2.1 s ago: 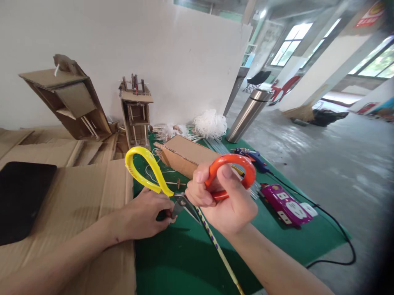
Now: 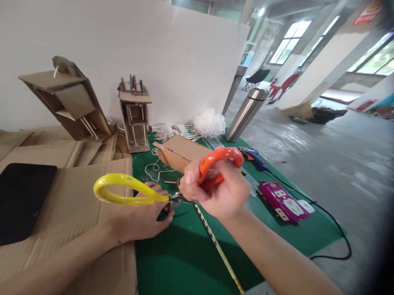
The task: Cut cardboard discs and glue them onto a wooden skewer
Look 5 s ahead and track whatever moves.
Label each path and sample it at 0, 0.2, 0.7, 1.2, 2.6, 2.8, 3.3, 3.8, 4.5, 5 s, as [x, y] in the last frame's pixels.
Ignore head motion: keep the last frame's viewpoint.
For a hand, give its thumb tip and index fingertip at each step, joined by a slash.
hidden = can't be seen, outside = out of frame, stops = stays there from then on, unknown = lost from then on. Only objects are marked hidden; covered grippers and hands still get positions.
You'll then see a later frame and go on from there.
scissors with red and yellow handles: [177, 197] [180, 194] [177, 195] [177, 195] [182, 202] [182, 201] [184, 198] [184, 202] [185, 200] [178, 203]
left hand: [169, 213]/[169, 214] [168, 213]/[167, 211] [169, 213]/[167, 210] [169, 213]/[167, 210] [170, 211]/[173, 210] [170, 211]/[172, 210] [169, 214]/[169, 219] [167, 207]/[171, 210] stops
right hand: [216, 151]/[192, 184] [219, 150]/[195, 178] [214, 149]/[191, 175] [212, 151]/[191, 178] [222, 167]/[199, 202] [223, 166]/[200, 202] [224, 158]/[198, 188] [230, 164]/[210, 205] [238, 149]/[216, 197] [223, 162]/[203, 202]

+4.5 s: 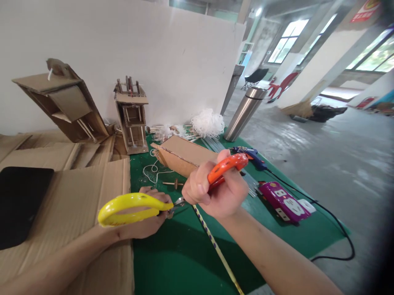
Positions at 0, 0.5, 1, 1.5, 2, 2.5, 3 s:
scissors with red and yellow handles: [179, 202] [171, 206] [180, 193] [179, 190] [190, 213] [213, 201] [225, 206]
small cardboard disc: hidden hidden hidden hidden [170, 216] [171, 208] [176, 196]
left hand: [164, 208]/[168, 213] [166, 207]/[165, 215] [164, 214]/[167, 217] [169, 215]/[169, 216] [166, 217]/[170, 218] [170, 209]/[175, 209] [175, 198]/[176, 194]
right hand: [233, 149]/[211, 200] [217, 163]/[198, 204] [220, 154]/[197, 182] [198, 164]/[192, 174] [240, 219]/[223, 223] [266, 195]/[252, 197] [274, 222]/[268, 220]

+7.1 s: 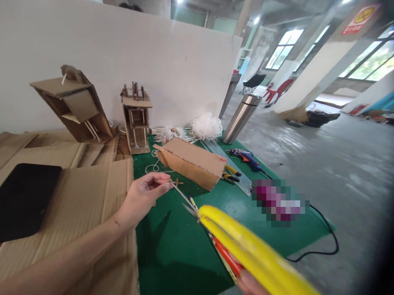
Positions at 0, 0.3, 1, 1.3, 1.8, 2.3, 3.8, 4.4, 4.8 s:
scissors with red and yellow handles: hidden [210, 213] [222, 204] [221, 205] [223, 211] [230, 223] [237, 229] [235, 235] [240, 234]
small cardboard disc: [171, 181] [171, 182] [176, 187] [177, 189] [180, 195] [186, 220] [187, 233] [191, 255] [193, 249]
left hand: [173, 184]/[169, 179] [172, 184]/[169, 180] [174, 191]/[174, 188] [173, 192]/[177, 191] [171, 198]/[182, 195] [188, 219]/[188, 219] [189, 232]/[188, 233] [195, 255]/[197, 263] [198, 248]/[195, 251]

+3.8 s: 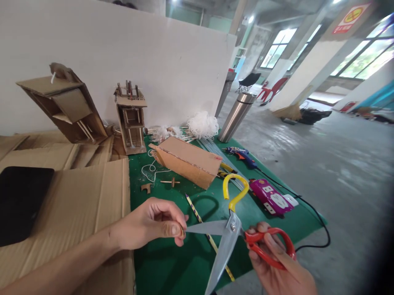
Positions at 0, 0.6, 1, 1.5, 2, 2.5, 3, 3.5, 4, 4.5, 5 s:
scissors with red and yellow handles: [233, 227] [231, 233] [236, 232] [237, 231] [229, 238] [229, 242] [237, 237] [242, 233] [233, 245] [242, 234] [234, 239]
small cardboard disc: [182, 233] [186, 255] [188, 249] [184, 245] [181, 266] [184, 281] [187, 267] [188, 260] outside [191, 267] [188, 280]
left hand: [184, 232]/[183, 233] [190, 255]/[193, 263] [193, 248]/[190, 251] [189, 244]/[188, 247] [185, 262]/[192, 274] [182, 275]/[193, 294] [196, 268]/[195, 272] [193, 262]/[191, 260] outside [197, 269]/[191, 264] [188, 281]/[196, 293]
right hand: [264, 237]/[263, 230] [255, 234]/[254, 226] [258, 237]/[258, 228] [263, 241]/[263, 232] [252, 237]/[250, 229] [251, 235]/[249, 228] [261, 240]/[261, 230] [274, 247]/[269, 233] [258, 245]/[255, 235] [271, 250]/[269, 233] [263, 246]/[259, 234]

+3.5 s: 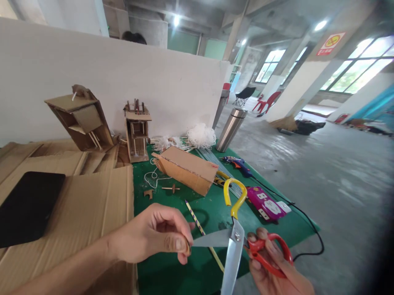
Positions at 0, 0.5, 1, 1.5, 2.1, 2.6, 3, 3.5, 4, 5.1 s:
scissors with red and yellow handles: [238, 235] [229, 247] [237, 236] [230, 241] [234, 237] [231, 230] [229, 229] [229, 240] [233, 239] [229, 229]
small cardboard disc: [187, 247] [185, 287] [189, 253] [187, 267] [192, 256] [192, 233] [193, 229] [198, 260] [195, 252] [195, 229]
left hand: [191, 246]/[190, 248] [182, 283]/outside [194, 253]/[189, 252] [187, 268]/[194, 277] [199, 258]/[193, 260] [196, 230]/[192, 227] [195, 230]/[194, 227] [197, 259]/[205, 265] [196, 255]/[196, 253] [193, 227]/[190, 228]
right hand: [265, 247]/[262, 236] [251, 245]/[249, 237] [263, 249]/[262, 236] [255, 246]/[253, 236] [256, 247]/[255, 236] [255, 246]/[254, 234] [252, 246]/[252, 235] [252, 251]/[247, 236] [255, 254]/[251, 238] [249, 251]/[249, 239]

